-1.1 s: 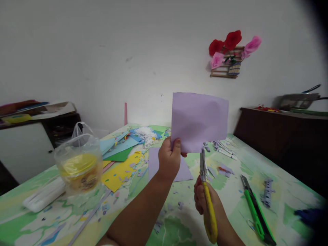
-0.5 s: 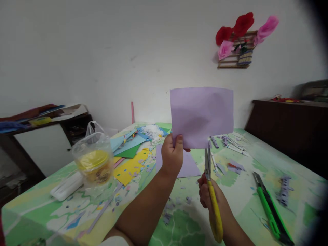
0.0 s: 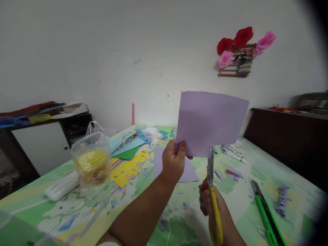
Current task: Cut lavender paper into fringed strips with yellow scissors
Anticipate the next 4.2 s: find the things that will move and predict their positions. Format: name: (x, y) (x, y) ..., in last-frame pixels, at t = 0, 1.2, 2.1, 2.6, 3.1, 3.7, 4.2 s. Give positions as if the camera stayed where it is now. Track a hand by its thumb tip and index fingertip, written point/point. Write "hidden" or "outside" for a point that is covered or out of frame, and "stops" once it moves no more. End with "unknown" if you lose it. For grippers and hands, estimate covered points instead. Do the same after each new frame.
lavender paper sheet: (212, 122) (218, 122) (226, 127) (228, 127) (217, 120) (192, 154) (189, 147)
yellow and red handled scissors: (211, 187) (212, 191) (211, 194) (211, 193) (206, 192) (202, 190) (201, 199)
left hand: (184, 140)/(185, 145) (187, 143)/(188, 150) (189, 144)/(190, 151) (188, 143)/(189, 149) (173, 131)/(172, 135) (166, 142)/(165, 138) (170, 138)/(169, 136)
right hand: (200, 189)/(197, 191) (201, 191)/(198, 195) (200, 193)/(200, 201) (200, 194)/(200, 200) (196, 198)/(197, 198) (196, 196)/(199, 197) (201, 202)/(201, 217)

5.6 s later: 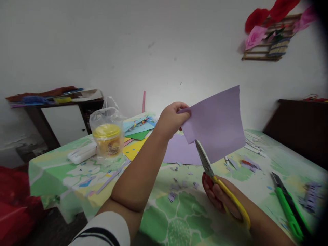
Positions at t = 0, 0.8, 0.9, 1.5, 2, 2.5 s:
lavender paper sheet: (216, 124) (219, 125) (221, 127) (218, 129) (222, 131) (222, 131)
right hand: (214, 185)/(210, 194) (215, 190)/(209, 195) (217, 190)/(208, 196) (215, 189)/(209, 199) (216, 190)/(209, 198) (215, 192)/(209, 198)

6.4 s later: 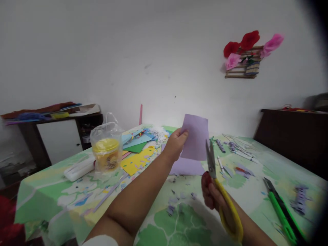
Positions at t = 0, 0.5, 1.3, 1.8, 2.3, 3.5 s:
lavender paper sheet: (195, 137) (204, 141) (211, 142) (219, 152) (214, 146) (223, 150)
yellow and red handled scissors: (215, 180) (203, 185) (207, 184) (208, 183) (208, 185) (213, 185)
left hand: (191, 131)/(193, 131) (192, 129)/(195, 127) (202, 138)/(206, 135) (203, 139)/(206, 139) (203, 140)/(206, 140) (209, 144)/(213, 146)
right hand: (202, 184)/(201, 188) (195, 186)/(189, 196) (201, 185)/(195, 192) (201, 185)/(194, 191) (200, 186)/(194, 192) (209, 187)/(199, 195)

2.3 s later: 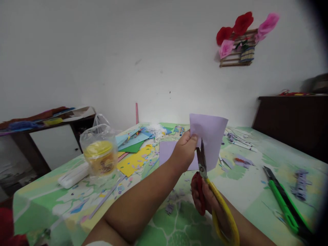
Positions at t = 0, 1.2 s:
lavender paper sheet: (209, 139) (219, 142)
left hand: (197, 134)/(200, 133) (204, 138)/(207, 139)
right hand: (197, 182)/(193, 187) (206, 182)/(197, 192)

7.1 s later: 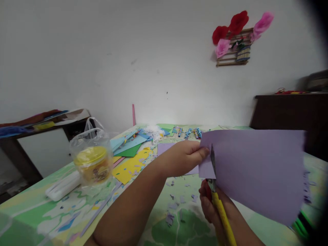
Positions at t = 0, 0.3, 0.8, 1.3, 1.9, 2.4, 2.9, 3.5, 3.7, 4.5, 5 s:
lavender paper sheet: (254, 169) (242, 157) (248, 160) (258, 163) (244, 158) (226, 161) (200, 193) (183, 210) (182, 219) (186, 219) (184, 214)
yellow and red handled scissors: (214, 193) (215, 192) (216, 194) (218, 197) (217, 197) (212, 194) (203, 196) (196, 198) (196, 200) (198, 209) (213, 207)
left hand: (210, 150)/(203, 161) (211, 150)/(207, 162) (213, 152)/(207, 167) (216, 158)/(213, 169) (220, 157)/(215, 170) (197, 146)/(193, 155) (188, 170)/(185, 161) (167, 191)/(163, 168) (154, 199)/(163, 177) (156, 183)/(157, 184) (149, 206)/(162, 188)
right hand: (195, 194)/(196, 195) (199, 194)/(199, 198) (198, 197)/(197, 194) (201, 192)/(196, 187) (200, 197)/(197, 190) (206, 200)/(199, 213) unknown

